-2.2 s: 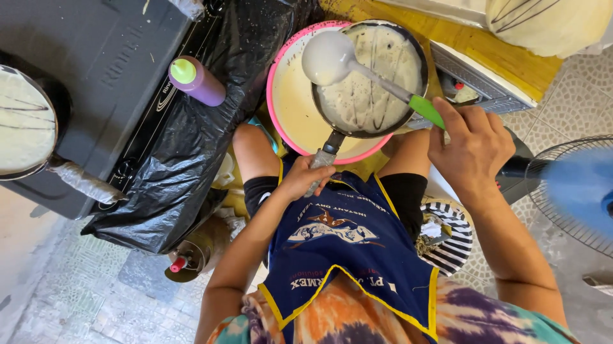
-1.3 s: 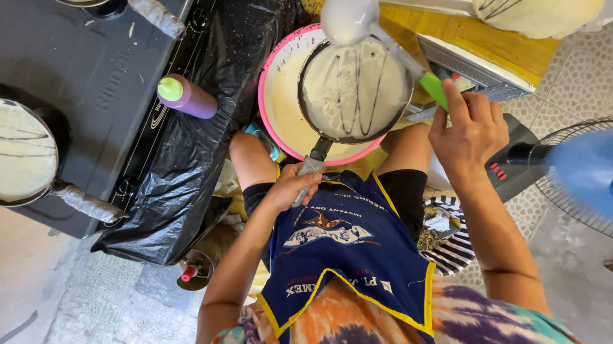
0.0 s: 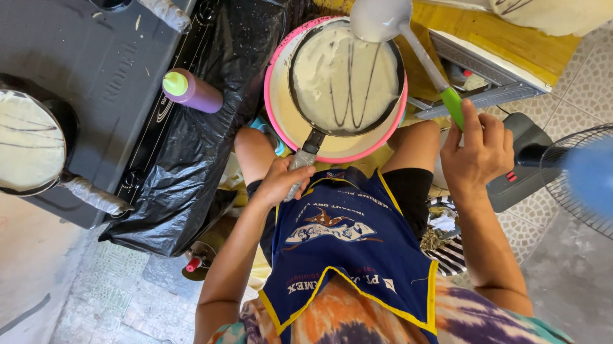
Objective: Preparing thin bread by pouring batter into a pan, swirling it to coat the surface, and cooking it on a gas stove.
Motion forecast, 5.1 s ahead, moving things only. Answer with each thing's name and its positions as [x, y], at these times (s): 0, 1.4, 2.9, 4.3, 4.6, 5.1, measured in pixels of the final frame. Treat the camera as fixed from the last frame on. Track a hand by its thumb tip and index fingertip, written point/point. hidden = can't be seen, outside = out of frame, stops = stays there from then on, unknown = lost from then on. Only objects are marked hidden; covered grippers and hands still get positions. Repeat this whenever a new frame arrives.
ladle with green handle: [417, 50] [372, 131] [380, 143] stops
black frying pan with wrapped handle: [347, 78] [316, 57] outside outside outside hidden
black frying pan with wrapped handle: hidden hidden outside outside [61, 134] [250, 108]
purple squeeze bottle with green cap: [193, 92] [193, 92] [193, 92] [193, 92] [193, 92] [340, 114]
left hand: [314, 169]/[310, 173] [295, 159]/[284, 160] outside [326, 97]/[301, 71] [188, 206]/[177, 202] [254, 186]/[259, 190]
right hand: [461, 114]/[465, 103] [398, 150]/[395, 142] outside [311, 25]/[295, 53] [188, 116]/[188, 56] [294, 141]/[312, 94]

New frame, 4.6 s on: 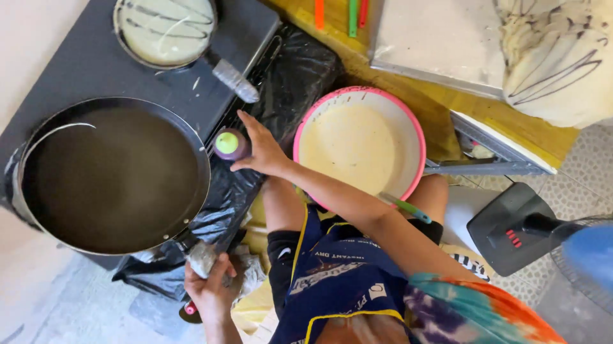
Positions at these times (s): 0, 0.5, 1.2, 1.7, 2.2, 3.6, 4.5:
ladle with green handle: [402, 204] [402, 204] [402, 204] [398, 200] [394, 197] [405, 130] [426, 145]
black frying pan with wrapped handle: [115, 176] [284, 164] [361, 166] [169, 163] [299, 150] [331, 124] [390, 159]
purple squeeze bottle with green cap: [233, 145] [374, 176] [444, 203] [269, 107] [261, 108] stops
left hand: [224, 254]/[214, 249] [283, 235]/[285, 238] [338, 227]/[336, 233] [231, 258]/[232, 262] [293, 227]/[291, 236] [314, 173]/[316, 186] [365, 183]/[360, 196]
right hand: [230, 164]/[240, 111] [332, 199]/[350, 156] [406, 205]/[430, 180] [261, 129]/[266, 95] [408, 195]/[414, 185] [468, 178]/[462, 157] [472, 199]/[476, 179]

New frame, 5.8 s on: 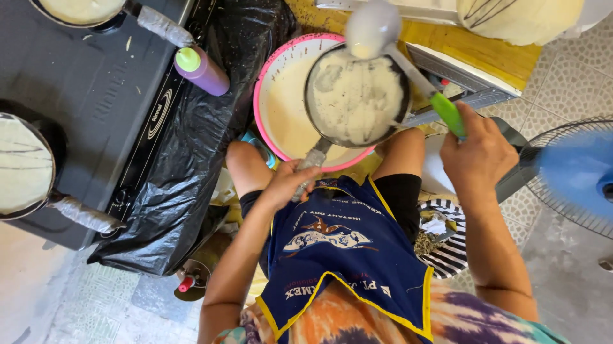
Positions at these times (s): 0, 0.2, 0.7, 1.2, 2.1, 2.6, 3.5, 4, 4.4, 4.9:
ladle with green handle: [409, 70] [412, 94] [360, 149] [344, 149] [367, 159] stops
black frying pan with wrapped handle: [356, 96] [319, 88] [324, 105] [303, 99] [10, 164] [17, 172] stops
black frying pan with wrapped handle: [13, 164] [13, 164] [13, 164] [13, 164] [59, 48] outside outside [75, 150] [128, 161] [233, 130]
purple squeeze bottle with green cap: [202, 71] [202, 71] [202, 71] [202, 71] [202, 71] [202, 71] [202, 71] [202, 71] [192, 64] [304, 109]
left hand: [317, 170]/[317, 173] [289, 160]/[277, 160] [277, 164]/[272, 153] [289, 165]/[279, 159] [80, 200]/[96, 196] [93, 223]/[70, 228] [273, 155]/[273, 153] [201, 215]/[197, 217] [189, 239]/[199, 252] [245, 205]/[253, 220]
right hand: [455, 132]/[460, 101] [445, 142]/[451, 123] [376, 169]/[373, 157] [316, 164]/[330, 156] [155, 109]/[125, 114] [461, 14]/[465, 7] outside [209, 132]/[222, 112] [186, 80]/[204, 44] [293, 114]/[305, 90]

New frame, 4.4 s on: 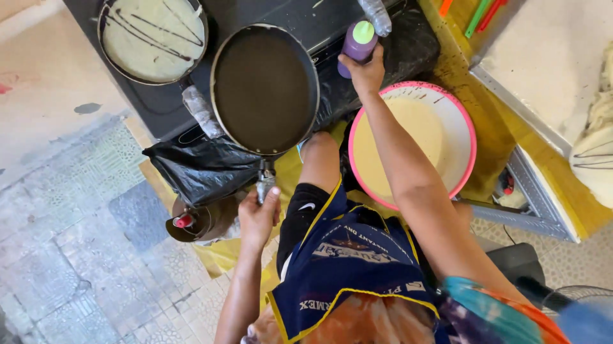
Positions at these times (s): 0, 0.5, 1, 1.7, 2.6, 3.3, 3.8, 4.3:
ladle with green handle: [432, 213] [432, 213] [432, 213] hidden [428, 188] [467, 170] [490, 132] [476, 154]
black frying pan with wrapped handle: [264, 90] [356, 121] [435, 164] [257, 59] [407, 135] [422, 123] [419, 105] [463, 110]
purple squeeze bottle with green cap: [357, 48] [443, 145] [463, 200] [382, 80] [349, 66] stops
left hand: [276, 187]/[275, 203] [328, 188]/[324, 205] [386, 204]/[375, 216] [290, 178]/[292, 185] [365, 178]/[347, 188] [377, 152]/[362, 164] [377, 146]/[372, 163] [415, 161]/[410, 178]
right hand: [339, 56]/[375, 39] [431, 143]/[445, 130] [454, 208]/[475, 187] [365, 94]/[396, 65] [448, 204]/[447, 202] [514, 219]/[521, 198] [522, 197]/[536, 177] [507, 215]/[520, 193]

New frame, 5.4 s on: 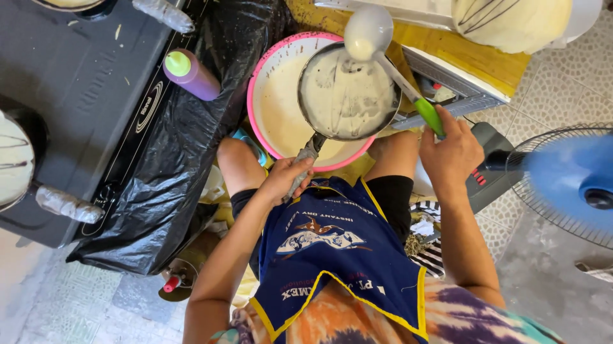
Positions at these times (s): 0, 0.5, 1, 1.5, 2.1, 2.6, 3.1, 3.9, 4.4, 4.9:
ladle with green handle: [396, 75] [378, 78] [393, 76] [347, 150] [363, 152] stops
black frying pan with wrapped handle: [69, 2] [69, 2] [69, 2] [69, 2] [69, 2] outside outside outside outside [44, 162]
black frying pan with wrapped handle: [349, 92] [348, 93] [326, 86] [316, 103] [289, 87] outside outside outside stops
left hand: [312, 158]/[311, 172] [313, 159]/[312, 172] [300, 155]/[290, 164] [266, 160]/[266, 164] [281, 152]/[276, 164] [215, 75]/[226, 95] [106, 18]/[130, 33] [149, 122]/[163, 139] [331, 77]/[312, 51] [181, 222]/[177, 230]
right hand: [427, 129]/[437, 107] [414, 133]/[421, 110] [425, 130]/[432, 112] [361, 168]/[361, 163] [277, 58]/[289, 56] outside [388, 8]/[357, 11] outside [381, 0]/[360, 30] [180, 104]/[193, 49]

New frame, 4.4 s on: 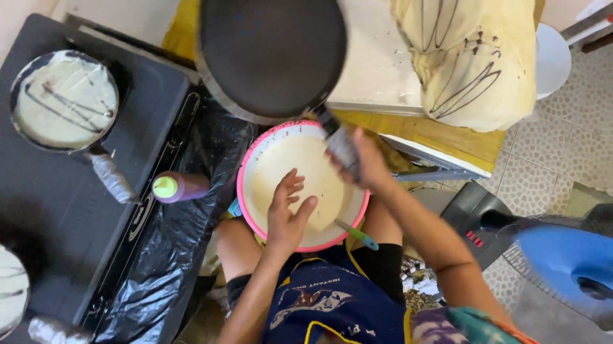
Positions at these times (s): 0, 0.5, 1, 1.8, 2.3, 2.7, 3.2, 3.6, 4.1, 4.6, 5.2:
ladle with green handle: [354, 233] [354, 233] [354, 233] [354, 233] [349, 230] [345, 228] [366, 193] [346, 199] [314, 173] [317, 206] [348, 183]
black frying pan with wrapped handle: [272, 48] [39, 306] [249, 234] [277, 219] [52, 312] [235, 221] [278, 199] [272, 198] [246, 188] [263, 169] [319, 209]
purple squeeze bottle with green cap: [181, 186] [181, 187] [316, 229] [366, 217] [169, 199] stops
left hand: [310, 202]/[290, 176] outside [258, 294]/[258, 310] [272, 287]/[272, 299] outside [247, 301]/[234, 307] [256, 257]/[236, 266] [256, 245]/[251, 261] [241, 241]/[252, 254] [287, 239]/[296, 248] [302, 265]/[297, 275]
right hand: [350, 130]/[335, 150] [172, 218]/[183, 167] [290, 246]/[298, 208] [333, 222]/[358, 195] [163, 218]/[167, 183] [356, 233]/[356, 232] [411, 209]/[409, 204] [404, 230]/[398, 209] [376, 220]/[367, 207] [381, 257]/[369, 244] [394, 235]/[396, 215]

